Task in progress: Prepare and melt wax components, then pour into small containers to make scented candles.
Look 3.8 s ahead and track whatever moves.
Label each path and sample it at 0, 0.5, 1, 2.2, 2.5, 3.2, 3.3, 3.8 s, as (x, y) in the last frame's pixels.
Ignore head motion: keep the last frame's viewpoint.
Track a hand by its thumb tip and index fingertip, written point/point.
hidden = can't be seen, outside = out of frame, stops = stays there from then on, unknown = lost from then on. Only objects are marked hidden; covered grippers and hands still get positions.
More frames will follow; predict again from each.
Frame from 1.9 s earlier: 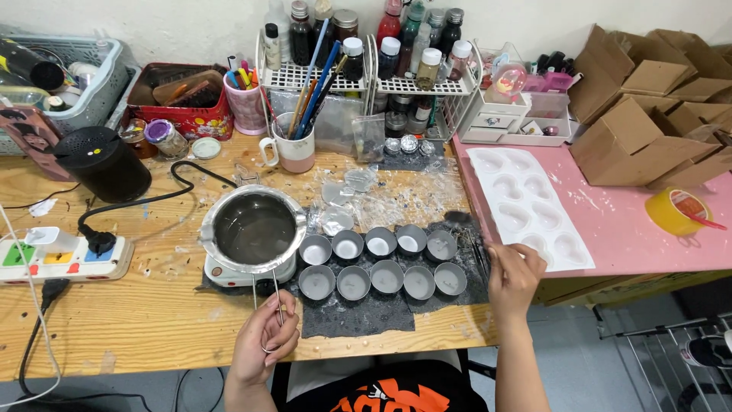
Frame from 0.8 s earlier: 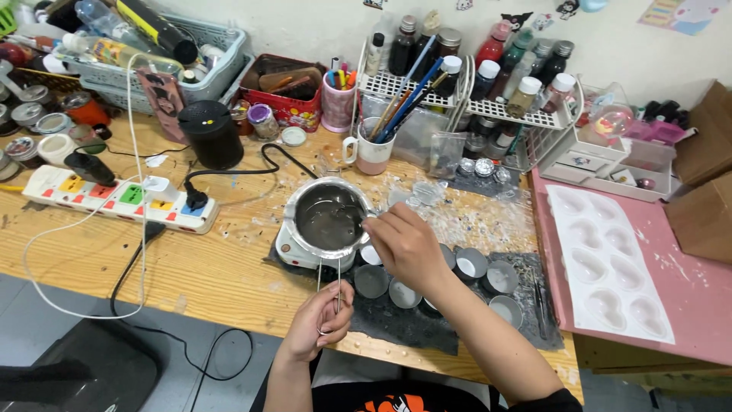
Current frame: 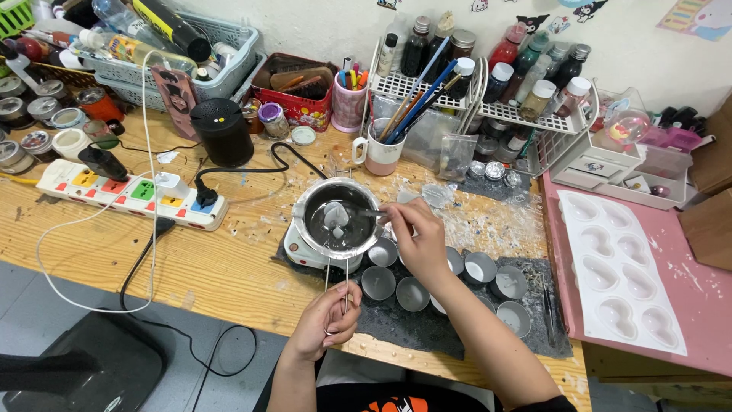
metal spoon: (366, 213) (365, 211) (370, 226) (362, 211) (372, 231) (367, 203) (369, 212) (368, 226)
right hand: (392, 210)/(384, 207) (376, 231)/(374, 220) (391, 214)/(382, 216) (380, 236)/(376, 226) (388, 225)/(381, 226) (396, 217)/(390, 209) (389, 223)/(386, 215) (400, 207)/(389, 212)

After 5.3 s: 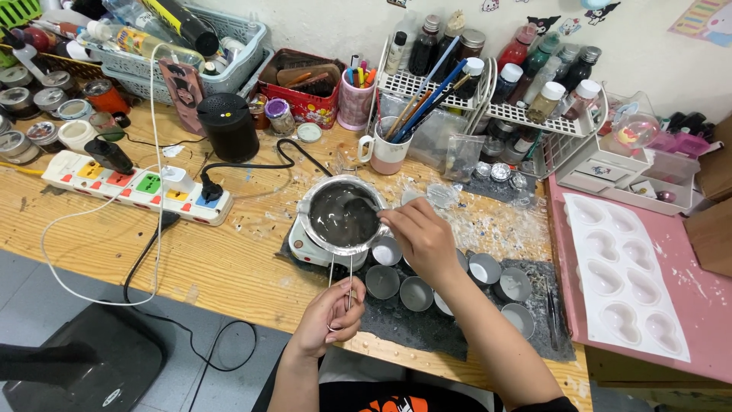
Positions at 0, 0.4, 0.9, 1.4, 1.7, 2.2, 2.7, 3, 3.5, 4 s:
metal spoon: (369, 207) (372, 215) (369, 215) (369, 210) (362, 223) (344, 208) (374, 224) (374, 222) (371, 208) (365, 222)
right hand: (384, 223)/(382, 215) (388, 220)/(387, 213) (386, 222)/(384, 215) (383, 219)/(383, 213) (381, 222)/(381, 217) (360, 230)/(356, 218) (387, 221)/(383, 217) (396, 211)/(384, 212) (395, 216)/(389, 211) (385, 226)/(380, 221)

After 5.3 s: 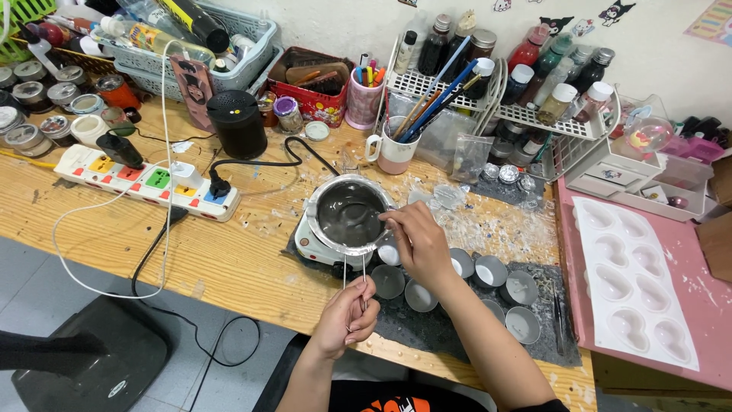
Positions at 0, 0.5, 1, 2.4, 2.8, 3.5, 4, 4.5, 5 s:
metal spoon: (369, 214) (380, 214) (377, 207) (370, 206) (369, 221) (388, 217) stops
small round candle tin: (520, 287) (520, 287) (520, 287) (520, 287) (520, 287) (520, 287) (534, 289) (547, 266) (362, 206)
left hand: (358, 281)/(364, 299) (357, 281)/(364, 298) (357, 282)/(362, 298) (358, 282)/(363, 298) (357, 280)/(363, 297) (348, 273)/(357, 288) (345, 274)/(355, 289) (349, 276)/(361, 290) (354, 275)/(366, 291)
right hand: (390, 221)/(385, 216) (397, 218)/(391, 217) (395, 220)/(391, 214) (391, 221)/(384, 212) (391, 222)/(384, 215) (505, 215)/(498, 206) (531, 284)/(536, 270) (528, 279)/(540, 247) (362, 229)/(352, 186)

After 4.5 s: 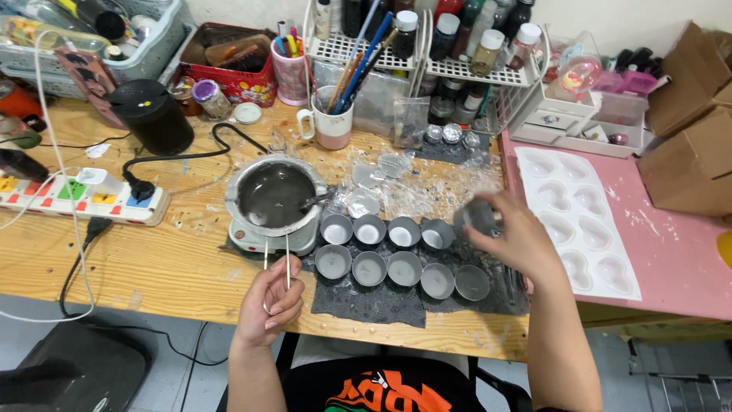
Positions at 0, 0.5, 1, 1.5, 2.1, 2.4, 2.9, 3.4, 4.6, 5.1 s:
small round candle tin: (477, 220) (277, 187) (267, 183) stops
gray wax disc: (393, 165) (393, 165) (393, 165) (393, 165) (393, 165) (393, 165) (393, 165) (393, 165) (444, 213) (438, 218)
clear plastic wrapper: (395, 166) (395, 166) (395, 166) (395, 166) (395, 166) (395, 166) (395, 166) (394, 166) (450, 201) (444, 207)
crumpled clear plastic scrap: (406, 197) (403, 196) (400, 195) (396, 193) (418, 198) (441, 193) (461, 174) (475, 171) stops
left hand: (278, 262)/(292, 274) (283, 260)/(297, 275) (282, 260)/(297, 273) (277, 271)/(307, 262) (367, 327)/(376, 291) (404, 285)/(400, 262) (427, 235)/(411, 214) (416, 225)/(393, 203) (440, 227)/(433, 197) (430, 206)/(433, 194)
right hand: (461, 236)/(472, 201) (281, 212)/(262, 168) (297, 174)/(291, 146) (395, 201)/(396, 174) (436, 197)/(435, 189) (462, 187)/(463, 183) (462, 197)/(453, 180) (403, 188)/(400, 156) (472, 210)/(465, 203) (457, 218)/(452, 211)

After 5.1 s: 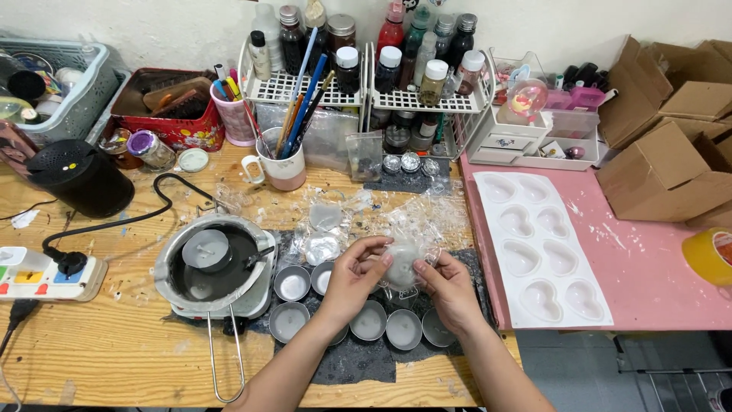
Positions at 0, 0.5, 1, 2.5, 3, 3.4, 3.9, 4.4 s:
gray wax disc: (401, 264) (397, 268) (398, 276) (389, 295) (404, 259) stops
clear plastic wrapper: (406, 254) (402, 258) (399, 265) (393, 284) (408, 258) (408, 253) (409, 252) (415, 252)
left hand: (388, 259)/(391, 244) (382, 255)/(382, 240) (383, 262)/(382, 255) (378, 259)/(381, 256) (371, 254)/(377, 244) (382, 266)/(385, 258) (382, 262)/(387, 258) (388, 262)/(393, 263)
right hand: (420, 265)/(415, 257) (416, 269)/(410, 260) (415, 268)/(404, 259) (391, 301)/(385, 285) (423, 260)/(424, 242) (423, 259)/(426, 244) (437, 245)/(430, 242) (444, 241)/(437, 240)

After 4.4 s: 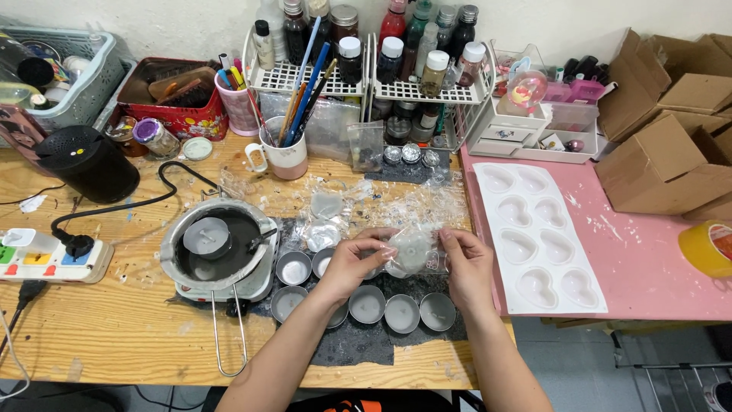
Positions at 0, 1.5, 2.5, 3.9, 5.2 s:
clear plastic wrapper: (416, 245) (422, 241) (417, 244) (424, 231) (422, 231)
right hand: (446, 234)/(439, 233) (450, 235)/(443, 236) (437, 237)/(433, 233) (451, 232)/(455, 224) (444, 232)/(436, 225)

